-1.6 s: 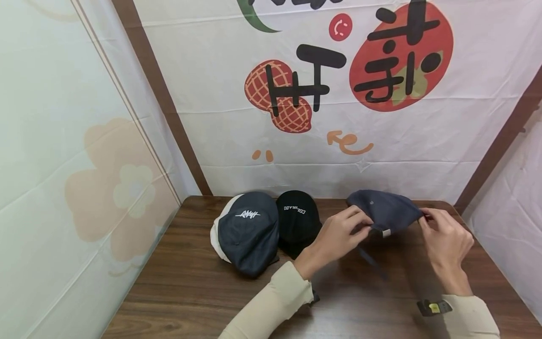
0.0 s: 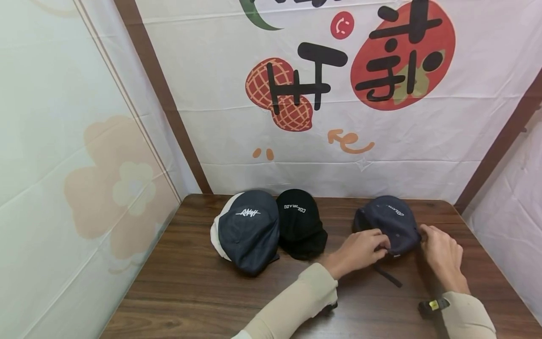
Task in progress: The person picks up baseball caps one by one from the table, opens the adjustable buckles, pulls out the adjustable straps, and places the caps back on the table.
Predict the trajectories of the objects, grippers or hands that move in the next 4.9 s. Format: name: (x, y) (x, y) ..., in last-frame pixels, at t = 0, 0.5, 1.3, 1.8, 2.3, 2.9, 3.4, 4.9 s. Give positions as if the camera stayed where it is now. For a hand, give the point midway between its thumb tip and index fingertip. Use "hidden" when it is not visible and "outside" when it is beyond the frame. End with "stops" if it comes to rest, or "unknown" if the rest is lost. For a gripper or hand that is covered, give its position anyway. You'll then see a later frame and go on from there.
left hand: (375, 249) (378, 254) (366, 248) (344, 234) (320, 222) (298, 218) (285, 222) (283, 231)
right hand: (412, 234) (407, 236) (404, 228) (384, 221) (360, 218) (332, 224) (314, 231) (307, 233)

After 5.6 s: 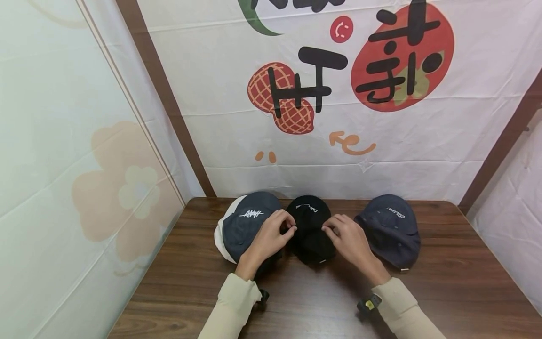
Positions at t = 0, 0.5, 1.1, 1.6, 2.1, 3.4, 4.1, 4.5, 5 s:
black baseball cap with white lettering: (310, 229) (312, 229) (313, 225) (313, 225) (313, 221) (312, 207) (312, 206) (308, 212) (309, 230)
left hand: (283, 227) (285, 230) (289, 243) (289, 238) (287, 226) (285, 207) (287, 205) stops
right hand: (311, 228) (313, 221) (317, 214) (318, 213) (319, 213) (322, 218) (325, 215) (331, 209) (334, 203)

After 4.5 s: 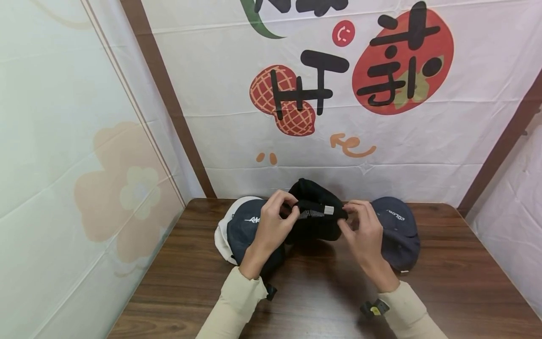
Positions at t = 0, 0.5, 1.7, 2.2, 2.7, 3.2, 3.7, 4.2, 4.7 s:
black baseball cap with white lettering: (316, 212) (320, 230) (324, 249) (327, 256) (326, 260) (327, 270) (327, 270) (328, 270) (328, 274)
left hand: (286, 204) (288, 204) (305, 207) (314, 213) (309, 208) stops
right hand: (332, 210) (335, 204) (327, 203) (321, 205) (316, 208) (309, 214) (310, 215) (313, 216) (316, 220)

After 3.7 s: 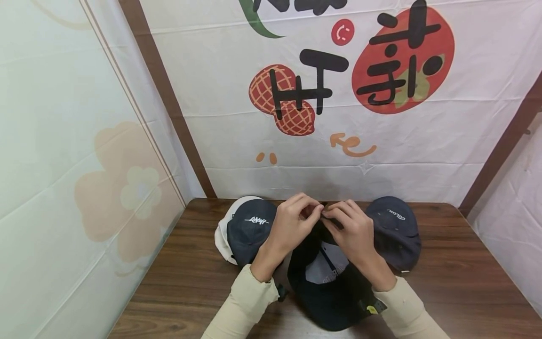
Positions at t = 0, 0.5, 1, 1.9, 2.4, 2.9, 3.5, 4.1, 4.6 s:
left hand: (310, 209) (309, 208) (306, 208) (302, 209) (303, 219) (303, 216) (303, 217) (303, 219) (296, 217)

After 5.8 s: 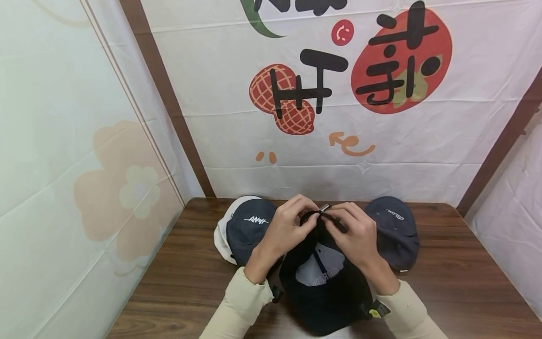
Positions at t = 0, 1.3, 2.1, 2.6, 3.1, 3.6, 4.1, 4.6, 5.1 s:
left hand: (307, 214) (305, 214) (293, 211) (297, 216) (311, 227) (312, 219) (314, 230) (304, 231) (296, 215)
right hand: (313, 214) (316, 215) (327, 212) stops

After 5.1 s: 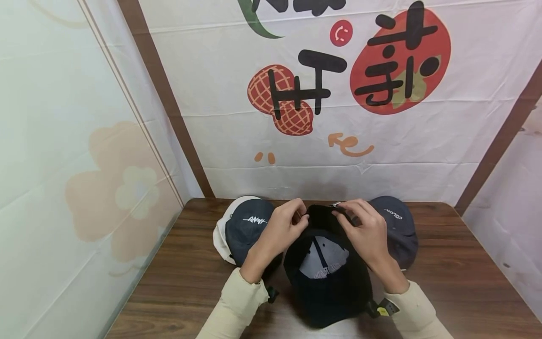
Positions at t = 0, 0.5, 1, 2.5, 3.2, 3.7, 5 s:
black baseball cap with white lettering: (326, 266) (322, 258) (315, 241) (317, 219) (324, 203) (332, 198) (345, 212)
left hand: (295, 217) (288, 211) (282, 202) (283, 197) (290, 197) (298, 201) (313, 219)
right hand: (325, 210) (326, 214) (327, 220) (334, 222) (344, 212) (348, 207) (368, 211)

